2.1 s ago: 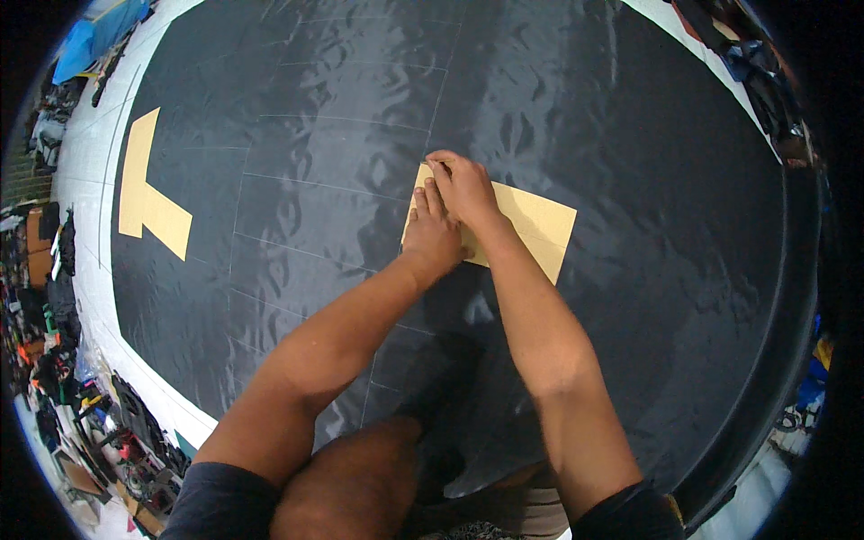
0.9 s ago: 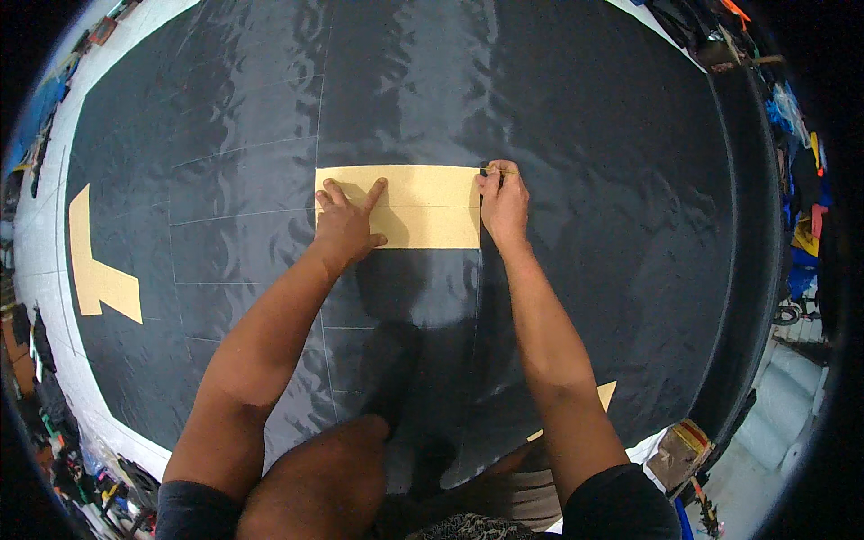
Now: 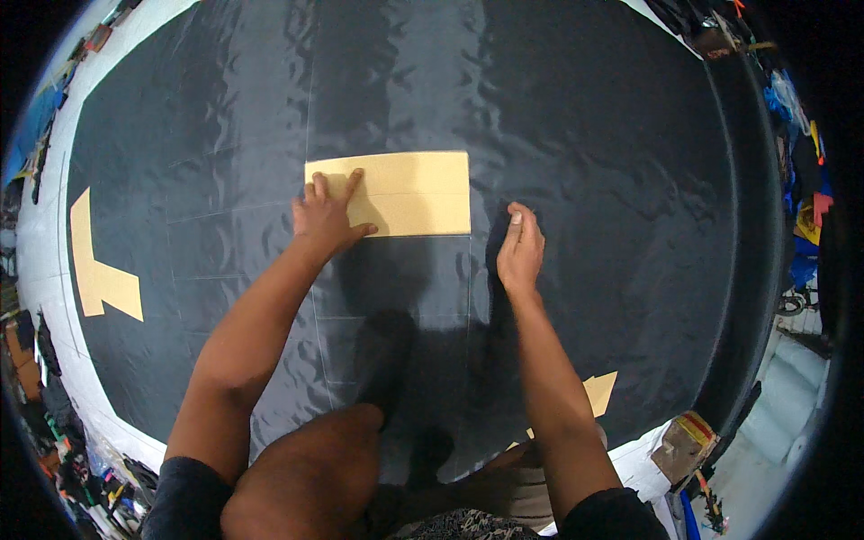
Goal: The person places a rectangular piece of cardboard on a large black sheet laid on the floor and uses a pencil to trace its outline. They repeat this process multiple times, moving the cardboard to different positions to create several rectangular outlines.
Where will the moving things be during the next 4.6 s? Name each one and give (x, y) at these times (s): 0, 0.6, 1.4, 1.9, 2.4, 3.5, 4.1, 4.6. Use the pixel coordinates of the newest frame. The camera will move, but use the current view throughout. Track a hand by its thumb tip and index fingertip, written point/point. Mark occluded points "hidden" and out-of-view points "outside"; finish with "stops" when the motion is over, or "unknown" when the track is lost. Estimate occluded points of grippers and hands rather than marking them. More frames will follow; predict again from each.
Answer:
rectangular yellow cardboard template: (387, 194) (380, 143) (384, 125) stops
thin yellow pencil: (495, 194) (500, 216) (524, 194) (505, 136) (510, 139) (513, 141) (520, 121) (332, 89)
left hand: (370, 224)/(353, 168) (376, 171)/(366, 137) (389, 158)/(370, 129) (392, 155)/(373, 126) (396, 154)/(373, 126) (399, 157)/(373, 129) (404, 158)/(369, 116) (403, 157)/(368, 116)
right hand: (510, 215)/(509, 209) (484, 215)/(490, 206) (495, 187)/(509, 182) (466, 149)/(491, 131) (474, 150)/(498, 133) (477, 152)/(501, 134) (488, 119)/(501, 112) (326, 85)/(327, 88)

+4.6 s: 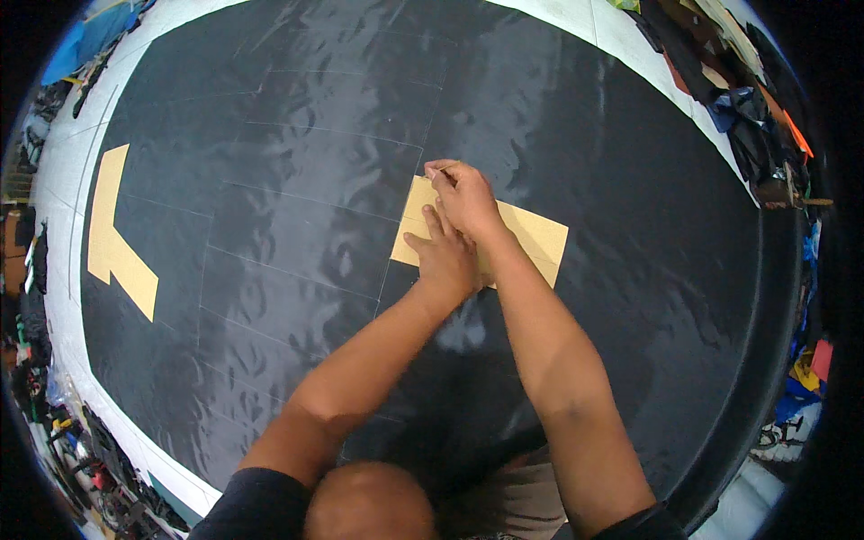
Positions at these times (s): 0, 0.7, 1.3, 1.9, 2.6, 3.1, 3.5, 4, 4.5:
rectangular yellow cardboard template: (483, 232) (484, 240) (480, 239) (478, 238) (511, 169) (501, 163) stops
thin yellow pencil: (440, 174) (520, 201) (586, 232) (551, 308) (542, 225) (590, 210) stops
left hand: (486, 274)/(463, 214) (488, 280)/(467, 208) (479, 280)/(481, 209) (478, 278)/(478, 208) (510, 198)/(489, 198) (508, 197)/(495, 173) (504, 198)/(495, 172) (508, 196)/(495, 165) (509, 200)/(489, 167)
right hand: (437, 170)/(434, 169) (512, 200)/(512, 195) (579, 227)/(575, 228) (561, 317)/(565, 306) (528, 241)/(530, 232) (566, 209)/(579, 198) (563, 214)/(581, 199) (565, 217)/(581, 202) (570, 218)/(587, 204)

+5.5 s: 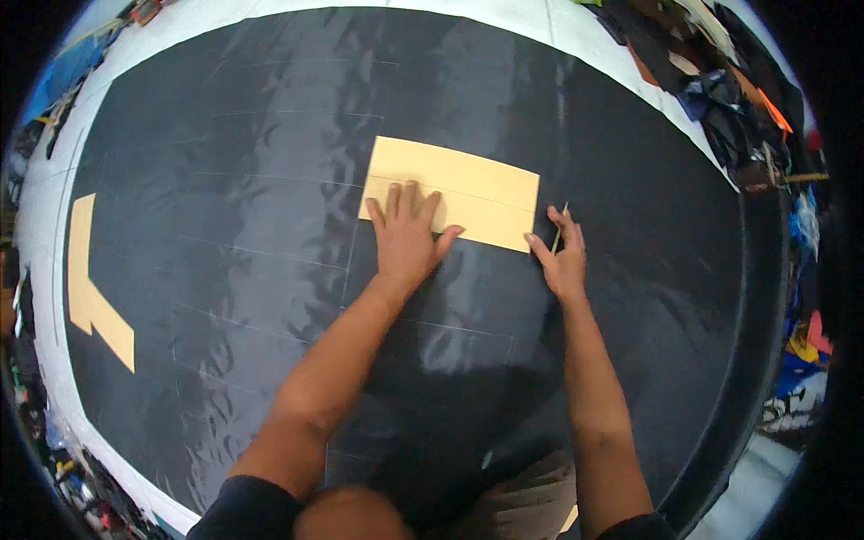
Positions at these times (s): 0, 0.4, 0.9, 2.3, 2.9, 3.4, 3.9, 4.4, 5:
rectangular yellow cardboard template: (451, 192) (453, 192) (454, 191) (454, 194) (461, 199) (449, 198) (418, 147) (454, 135) (459, 133)
thin yellow pencil: (559, 228) (474, 147) (406, 132) hidden hidden hidden (545, 206) (540, 164) (553, 167)
left hand: (463, 229)/(438, 191) (461, 228)/(430, 172) (464, 226)/(427, 174) (458, 232)/(445, 168) (468, 236)/(454, 173) (451, 229)/(424, 164) (455, 167)/(432, 185) (452, 171)/(419, 140) (457, 163)/(429, 136)
right hand: (542, 231)/(558, 214) (465, 142)/(462, 143) (400, 131)/(401, 130) (540, 217)/(539, 213) (657, 422)/(651, 416) (675, 372)/(672, 363) (534, 210)/(532, 199) (525, 174)/(528, 159) (534, 179)/(539, 162)

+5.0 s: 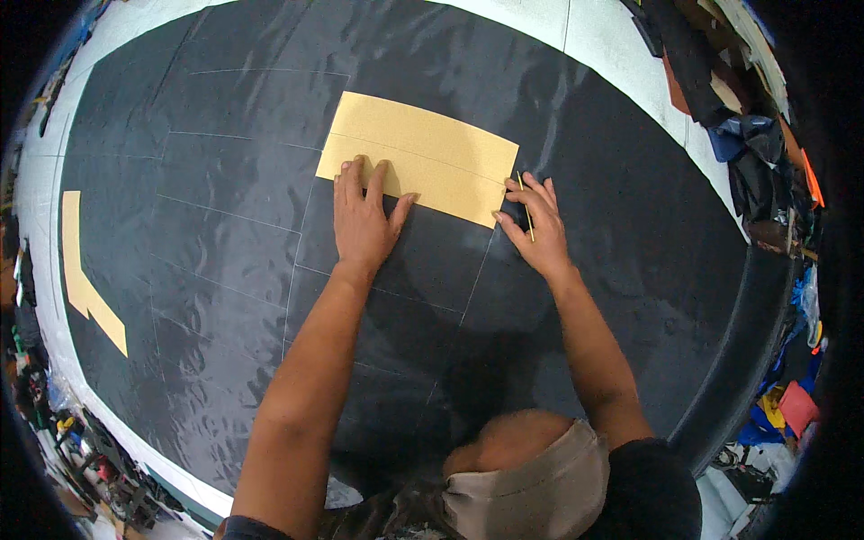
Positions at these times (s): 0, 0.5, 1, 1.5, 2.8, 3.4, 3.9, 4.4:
thin yellow pencil: (525, 207) (528, 208) (533, 210) (532, 210) (549, 184) (372, 85) (459, 113) (541, 152)
left hand: (411, 195)/(382, 162) (414, 196)/(384, 164) (418, 192)/(387, 159) (418, 196)/(386, 164) (416, 196)/(382, 128) (416, 202)/(384, 121) (414, 202)/(381, 121) (404, 203)/(399, 121)
right hand: (499, 217)/(510, 198) (498, 218)/(511, 199) (503, 218)/(516, 203) (504, 219)/(515, 202) (529, 180)/(532, 166) (361, 87)/(360, 86) (380, 95)/(380, 96) (530, 150)/(527, 148)

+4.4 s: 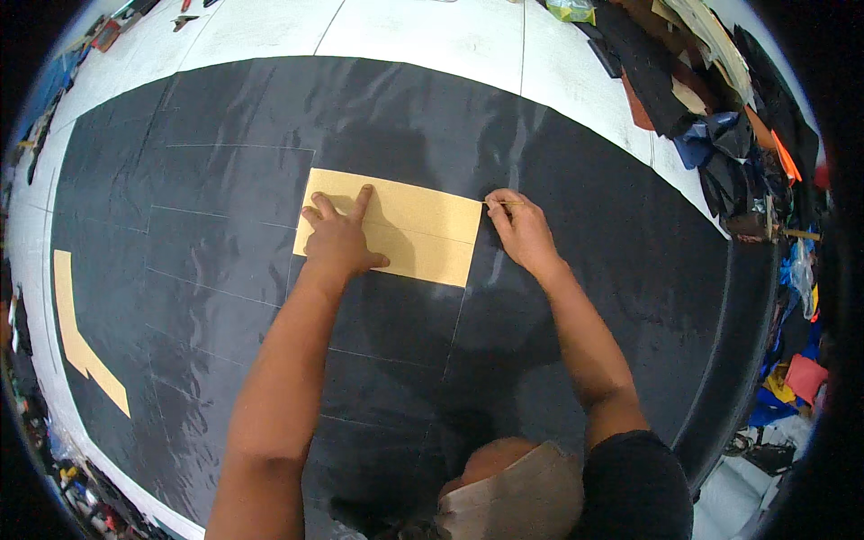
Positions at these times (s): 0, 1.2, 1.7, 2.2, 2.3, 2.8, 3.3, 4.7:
rectangular yellow cardboard template: (390, 225) (383, 192) (398, 150) (402, 145) stops
thin yellow pencil: (505, 202) hidden (477, 215) (489, 199) (491, 199) (507, 191) (503, 191) (515, 181)
left hand: (379, 268)/(366, 188) (376, 232)/(331, 191) (433, 187)/(414, 186) (398, 178)/(378, 155) (398, 178)/(378, 156) (395, 176)/(375, 153) (394, 179)/(374, 156) (407, 179)/(382, 157)
right hand: (493, 203)/(491, 201) (493, 284)/(489, 276) (461, 210)/(468, 189) (475, 195)/(475, 184) (476, 196)/(476, 184) (488, 188)/(492, 173) (479, 195)/(490, 176) (493, 184)/(502, 169)

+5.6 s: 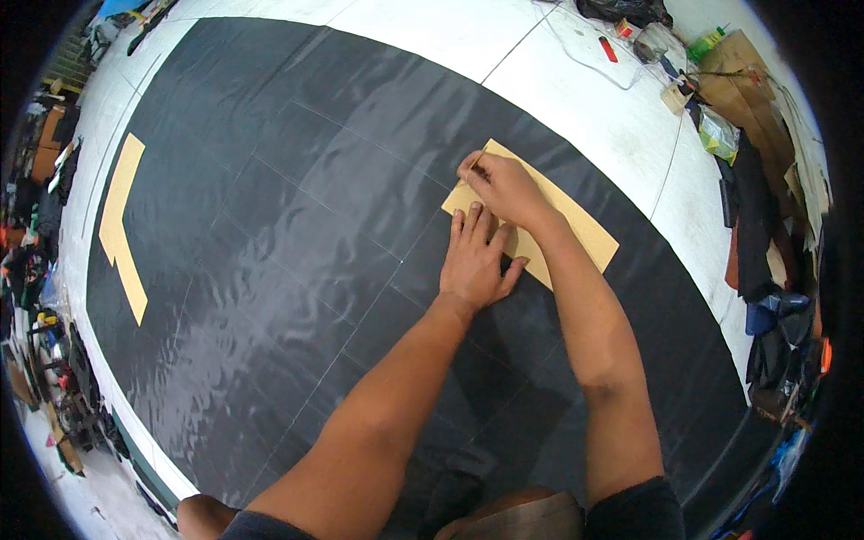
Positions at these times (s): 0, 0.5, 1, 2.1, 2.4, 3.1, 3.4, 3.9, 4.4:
rectangular yellow cardboard template: (532, 219) (530, 221) (529, 222) (524, 220) (523, 219) (513, 283) (514, 346) (539, 269) (539, 269)
thin yellow pencil: (474, 163) (510, 127) (536, 161) hidden hidden (609, 320) hidden hidden hidden
left hand: (524, 259)/(507, 222) (522, 260)/(508, 226) (519, 256)/(504, 222) (514, 255)/(515, 223) (514, 253)/(515, 220) (503, 330)/(498, 298) (435, 428)/(428, 405) outside (301, 530)/(285, 526)
right hand: (465, 172)/(467, 168) (499, 129)/(498, 132) (528, 158)/(529, 156) (618, 248)/(619, 243) (587, 300)/(588, 289) (582, 322)/(604, 306) (574, 314)/(609, 284) (545, 304)/(567, 272) (541, 340)/(547, 309)

